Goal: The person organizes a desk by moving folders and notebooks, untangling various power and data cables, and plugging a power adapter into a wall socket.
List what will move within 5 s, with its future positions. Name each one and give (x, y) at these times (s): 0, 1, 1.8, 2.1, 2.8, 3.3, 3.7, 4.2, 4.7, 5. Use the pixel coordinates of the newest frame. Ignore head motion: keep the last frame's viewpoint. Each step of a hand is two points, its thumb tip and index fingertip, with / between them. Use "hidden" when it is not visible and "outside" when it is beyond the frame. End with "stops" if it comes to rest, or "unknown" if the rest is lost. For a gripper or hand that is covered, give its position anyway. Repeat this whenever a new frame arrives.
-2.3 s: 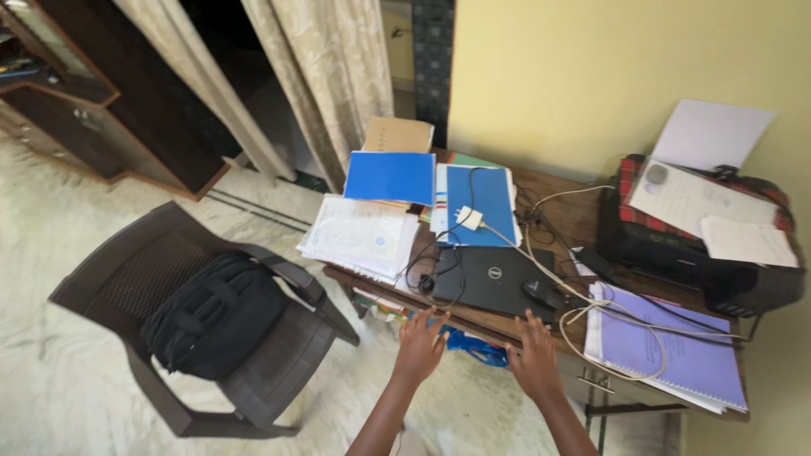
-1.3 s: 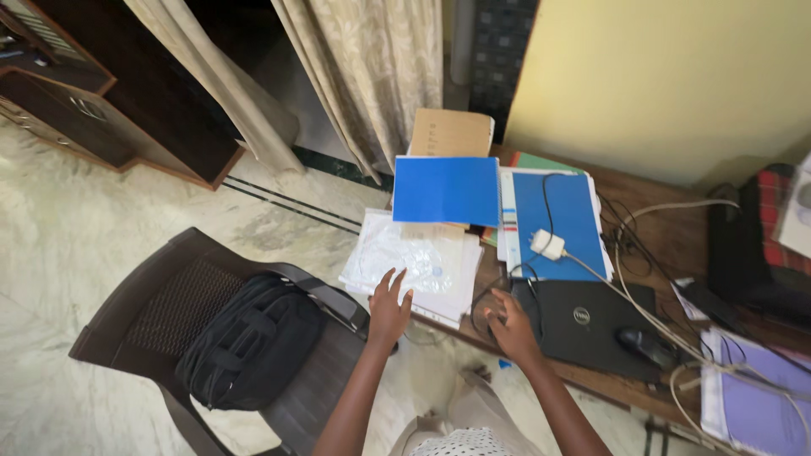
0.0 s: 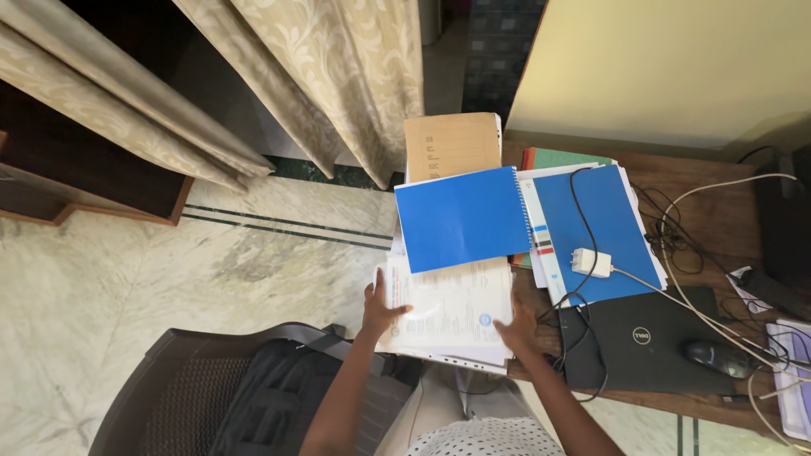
blue spiral notebook: (463, 219) (463, 219) (465, 231) (460, 252) (452, 197) stops
blue folder with stack of papers: (592, 234) (592, 234) (592, 234) (592, 234) (592, 234) (592, 234) (591, 244) (583, 247) (586, 238) (571, 223)
white charger with white cable: (592, 262) (592, 262) (592, 262) (592, 262) (592, 262) (586, 269) (654, 287) (700, 312) stops
left hand: (413, 310)/(374, 269) (401, 289)/(377, 276) (407, 230)/(393, 219) (425, 212)/(417, 198) (414, 197)/(408, 177) (488, 213)/(488, 199) (560, 270)/(553, 266) (569, 289)/(522, 276) (565, 276)/(534, 260) (544, 264)/(509, 240)
right hand: (489, 320)/(515, 283) (491, 317)/(518, 304) (480, 256)/(485, 253) (488, 244)/(498, 226) (519, 230)/(533, 223) (573, 285)/(583, 259) (639, 292)/(668, 270) (660, 281)/(682, 278) (628, 261)/(630, 262) (606, 250)/(603, 250)

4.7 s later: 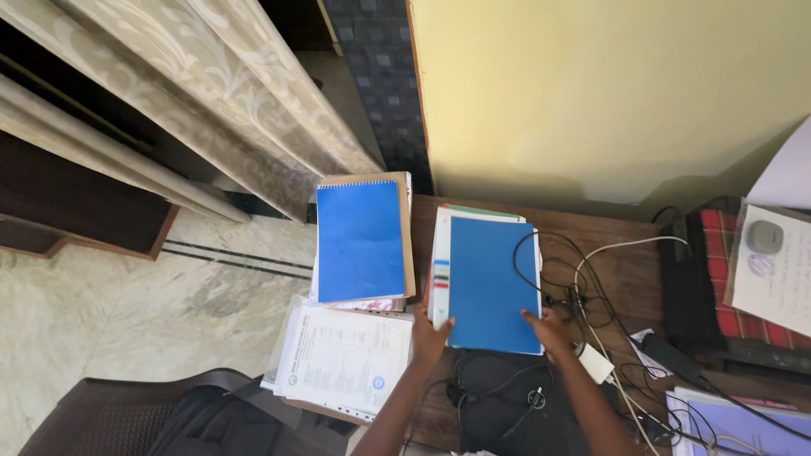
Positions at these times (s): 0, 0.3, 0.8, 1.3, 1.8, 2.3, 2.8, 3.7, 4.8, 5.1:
stack of white documents in plastic sleeves: (342, 358) (342, 358) (342, 358) (342, 358) (342, 358) (342, 358) (335, 362) (333, 361) (364, 386) (364, 386)
blue folder with stack of papers: (488, 282) (476, 266) (465, 264) (455, 260) stops
small white paper slip: hidden (526, 255) (526, 255) (526, 255) (515, 261) (477, 248) (436, 253) stops
left hand: (452, 320)/(427, 302) (440, 306)/(410, 281) (420, 338)/(399, 316) (417, 324)/(406, 313) (375, 344)/(369, 337) (366, 355)/(360, 350) (290, 358)/(251, 356) (304, 349)/(253, 346) (471, 385)/(438, 352) (502, 403)/(472, 371)
right hand: (520, 307)/(529, 308) (501, 295)/(504, 295) (493, 296)/(509, 278) (483, 288)/(486, 274) (520, 259)/(530, 260) (491, 247)/(494, 247) (504, 309)/(513, 310) (466, 325)/(489, 314) (621, 434)/(653, 416) (626, 428)/(623, 415)

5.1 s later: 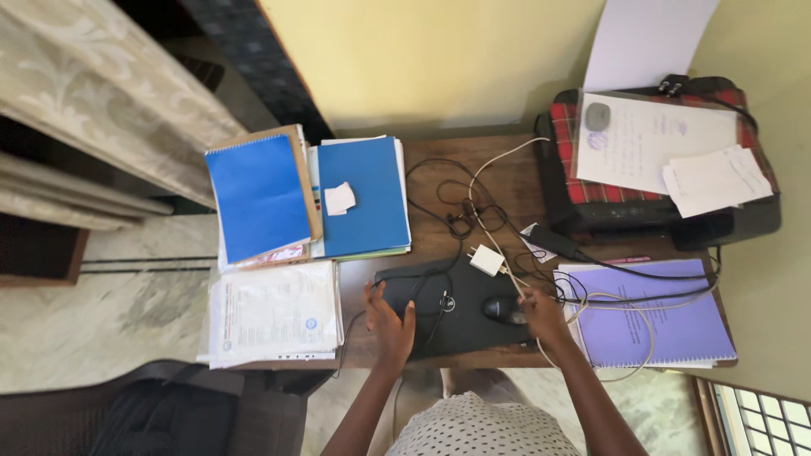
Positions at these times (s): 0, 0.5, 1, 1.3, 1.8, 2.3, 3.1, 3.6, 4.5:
left hand: (409, 304)/(379, 284) (433, 340)/(413, 297) (403, 315)/(392, 312) (355, 287)/(345, 290) (351, 293)/(339, 285) (343, 308)/(337, 295) (340, 277)/(337, 274) (215, 340)/(235, 312) (198, 285)/(199, 289)
right hand: (522, 300)/(521, 293) (593, 252)/(587, 243) (512, 283)/(510, 266) (510, 289)/(506, 275) (519, 285)/(521, 261) (568, 250)/(566, 245) (539, 261)/(545, 241) (495, 254)/(508, 227) (571, 243)/(560, 217)

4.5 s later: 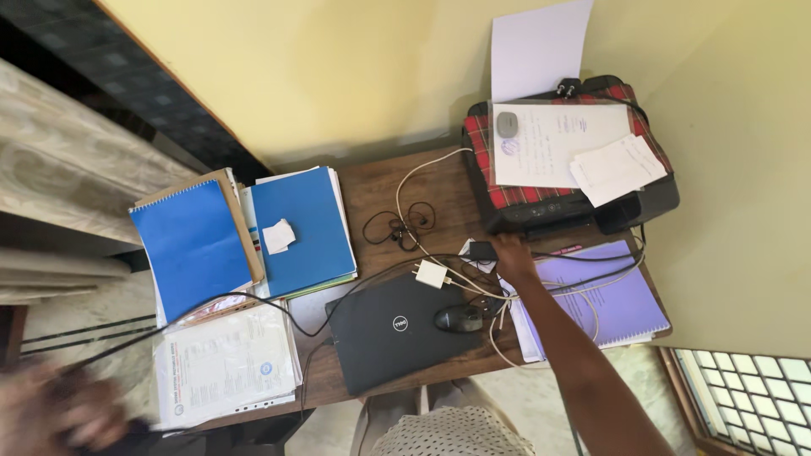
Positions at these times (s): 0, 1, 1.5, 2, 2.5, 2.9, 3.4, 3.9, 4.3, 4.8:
black laptop power adapter with cables: (483, 251) (464, 294) (460, 285) (438, 310) (436, 299) (433, 307) (448, 309) (454, 307) (463, 298) (462, 295)
left hand: (96, 369)/(100, 372) (435, 270)/(450, 291) (411, 258)/(428, 273) (401, 294)/(415, 297) (408, 298)/(371, 317) (484, 296)/(447, 291) (515, 303)/(485, 282) (521, 304)/(496, 283) (555, 286)/(533, 276) (697, 181)/(692, 182)
right hand: (503, 260)/(489, 237) (490, 326)/(471, 297) (605, 311)/(606, 299) (582, 303)/(590, 291) (643, 255)/(654, 244) (626, 251)/(643, 245) (636, 254)/(655, 235) (671, 235)/(676, 223) (712, 213)/(690, 214) (705, 224)/(684, 218)

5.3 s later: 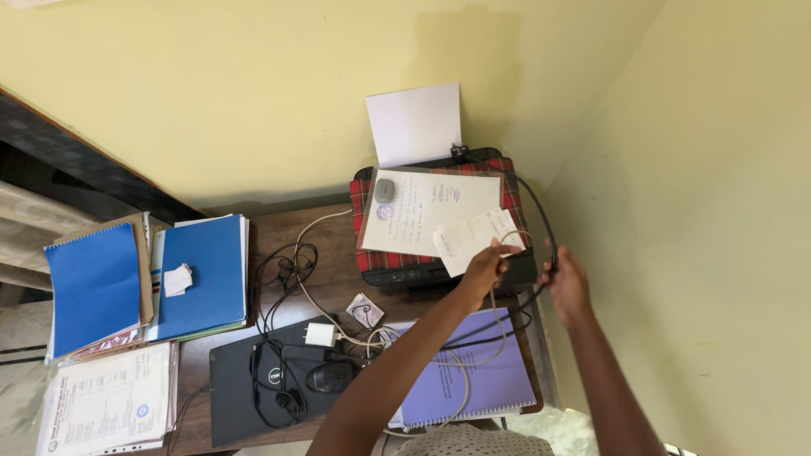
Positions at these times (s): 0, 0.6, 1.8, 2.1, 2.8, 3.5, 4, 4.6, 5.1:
white charger with white cable: (321, 334) (321, 334) (321, 334) (321, 334) (337, 332) (328, 312) (323, 280) (292, 314) (314, 292)
black laptop power adapter with cables: (309, 353) (311, 354) hidden hidden (318, 373) hidden hidden (235, 388) (235, 388)
left hand: (499, 243)/(518, 258) (492, 264)/(498, 251) (366, 181)/(382, 167) (304, 223)/(317, 206) (321, 342)/(331, 332) (316, 329)/(315, 298) (307, 309)/(299, 281) (267, 311)/(258, 286) (266, 306)/(300, 257)
right hand: (565, 248)/(547, 242) (566, 210)/(552, 199) (439, 383)/(439, 379) (422, 385)/(430, 376) (420, 359)/(418, 349) (428, 365)/(417, 336) (363, 334)/(364, 320) (342, 305)/(325, 296) (307, 306)/(291, 279)

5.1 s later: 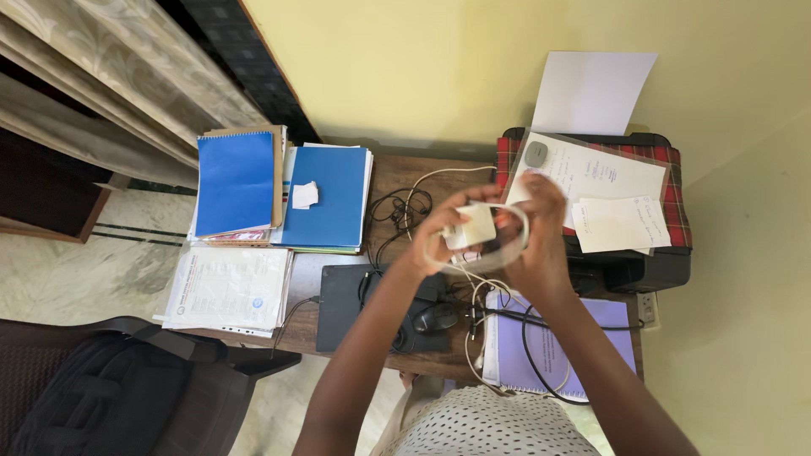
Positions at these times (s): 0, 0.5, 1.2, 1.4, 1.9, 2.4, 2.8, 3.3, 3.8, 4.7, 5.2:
white charger with white cable: (470, 227) (422, 223) (469, 300) (471, 295) (491, 293) (620, 326) outside outside outside outside outside
left hand: (463, 222)/(490, 186) (378, 233)/(460, 158) (477, 283)/(492, 258) (478, 270)/(492, 262) (487, 257)/(503, 257) (581, 250)/(601, 265) (736, 288)/(740, 300) (753, 261)/(753, 275) (738, 238)/(739, 256) (737, 245)/(711, 233) (700, 255)/(688, 263)
right hand: (509, 232)/(512, 201) (483, 268)/(479, 271) (502, 231)/(486, 236) (511, 244)/(514, 232) (493, 316)/(499, 261) (604, 345)/(662, 326) outside outside outside outside outside

